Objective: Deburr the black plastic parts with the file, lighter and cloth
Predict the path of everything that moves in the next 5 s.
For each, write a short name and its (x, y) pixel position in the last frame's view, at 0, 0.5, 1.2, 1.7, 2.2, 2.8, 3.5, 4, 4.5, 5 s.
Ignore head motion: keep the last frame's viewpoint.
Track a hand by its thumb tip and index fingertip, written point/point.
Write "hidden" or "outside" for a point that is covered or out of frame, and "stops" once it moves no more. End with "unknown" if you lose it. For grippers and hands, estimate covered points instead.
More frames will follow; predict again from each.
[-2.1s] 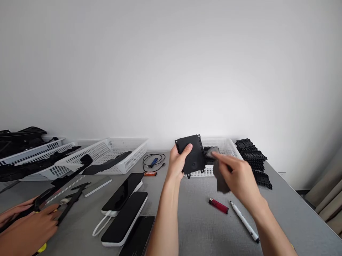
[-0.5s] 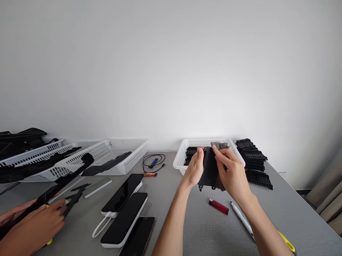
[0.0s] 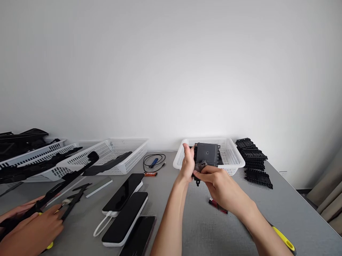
black plastic plate with tabs: (206, 159) (203, 161) (198, 149) (195, 142) (206, 150) (206, 157) (203, 156) (195, 152) (200, 152) (188, 148)
gray abrasive cloth: (202, 166) (226, 168) (196, 184) (220, 166) (220, 161) (222, 165) (220, 166) (221, 183) (217, 170) (221, 178)
right hand: (207, 177)/(189, 175) (225, 164)/(212, 153) (210, 192)/(191, 193) (223, 157)/(216, 150) (225, 151)/(221, 139) (224, 154)/(217, 142) (220, 156)/(212, 145) (219, 164)/(208, 166) (217, 158)/(208, 145) (220, 162)/(210, 167)

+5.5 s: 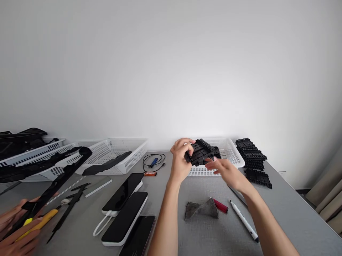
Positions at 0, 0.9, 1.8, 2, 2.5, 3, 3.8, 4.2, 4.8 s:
black plastic plate with tabs: (201, 152) (206, 148) (204, 145) (204, 144) (205, 146) (207, 147) (206, 148) (208, 149) (213, 153)
white marker pen: (244, 220) (244, 220) (258, 177) (261, 163) (224, 154) (223, 155) (228, 163) (228, 164) (234, 158)
left hand: (192, 157)/(190, 159) (200, 151)/(190, 134) (199, 150)/(192, 137) (200, 150)/(193, 136) (201, 151)/(193, 137) (203, 152)/(195, 143) (203, 152)/(195, 143) (203, 153)/(195, 144) (207, 155)/(200, 147)
right hand: (210, 162)/(203, 169) (222, 165)/(218, 168) (254, 173)/(255, 166) (241, 159)/(234, 156) (213, 154)/(214, 168) (213, 154)/(214, 166) (217, 156)/(217, 160) (217, 156)/(216, 160) (221, 153)/(222, 147)

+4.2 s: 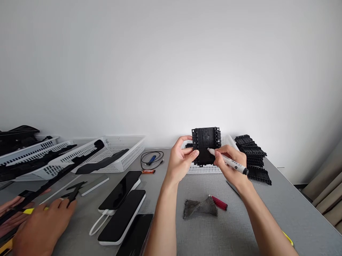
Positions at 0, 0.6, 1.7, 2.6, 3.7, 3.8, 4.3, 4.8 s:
black plastic plate with tabs: (206, 146) (212, 150) (216, 152) (206, 145) (212, 155) (212, 162) (214, 150) (219, 142)
white marker pen: (229, 161) (235, 155) (240, 155) (238, 203) (245, 216) stops
left hand: (202, 150)/(193, 141) (206, 152)/(198, 144) (211, 154)/(203, 145) (203, 146)/(196, 138) (205, 152)/(202, 144) (204, 153)/(203, 149) (201, 147)/(198, 141) (205, 139)/(204, 139)
right hand: (216, 153)/(215, 157) (221, 150)/(221, 144) (228, 148)/(227, 145) (247, 219)/(234, 202) (238, 148)/(233, 141) (228, 144)/(221, 148) (230, 143)/(226, 153) (235, 138)/(229, 145)

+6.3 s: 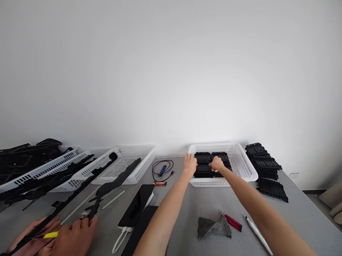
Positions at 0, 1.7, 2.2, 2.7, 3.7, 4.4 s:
black plastic plate with tabs: (203, 162) (208, 169) stops

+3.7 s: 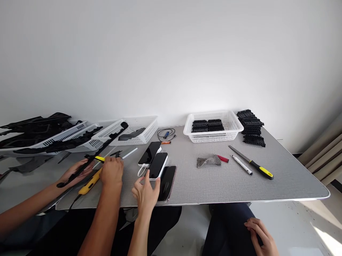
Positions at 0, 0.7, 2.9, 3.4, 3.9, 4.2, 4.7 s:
black plastic plate with tabs: (254, 140) (254, 140) (254, 140) (254, 140) (255, 141) (245, 134) (224, 122)
left hand: (157, 178)/(148, 172) (156, 183)/(145, 179) (130, 160)/(128, 166) unknown

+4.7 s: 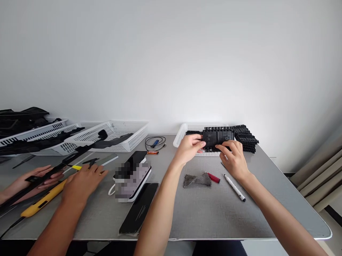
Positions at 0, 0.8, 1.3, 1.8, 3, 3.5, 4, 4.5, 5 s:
black plastic plate with tabs: (219, 139) (207, 130) (212, 129) (212, 127) (208, 127) (214, 128) (217, 130) (218, 131) (211, 130)
red lighter: (213, 177) (214, 165) (238, 125) (234, 130) (227, 135) (206, 148) (207, 146) (209, 144) (218, 140)
left hand: (209, 142)/(207, 139) (199, 134)/(197, 130) (202, 134)/(199, 130) (201, 131)/(198, 127) (199, 134)/(197, 128) (201, 137)/(203, 133) (202, 139)/(206, 135) (202, 139)/(208, 136) (201, 136)/(201, 132)
right hand: (225, 151)/(216, 148) (219, 171)/(217, 172) (234, 126)/(233, 132) (225, 126)/(225, 131) (225, 127)/(223, 139) (204, 138)/(206, 148) (207, 138)/(208, 146) (210, 138)/(210, 144) (218, 133)/(219, 140)

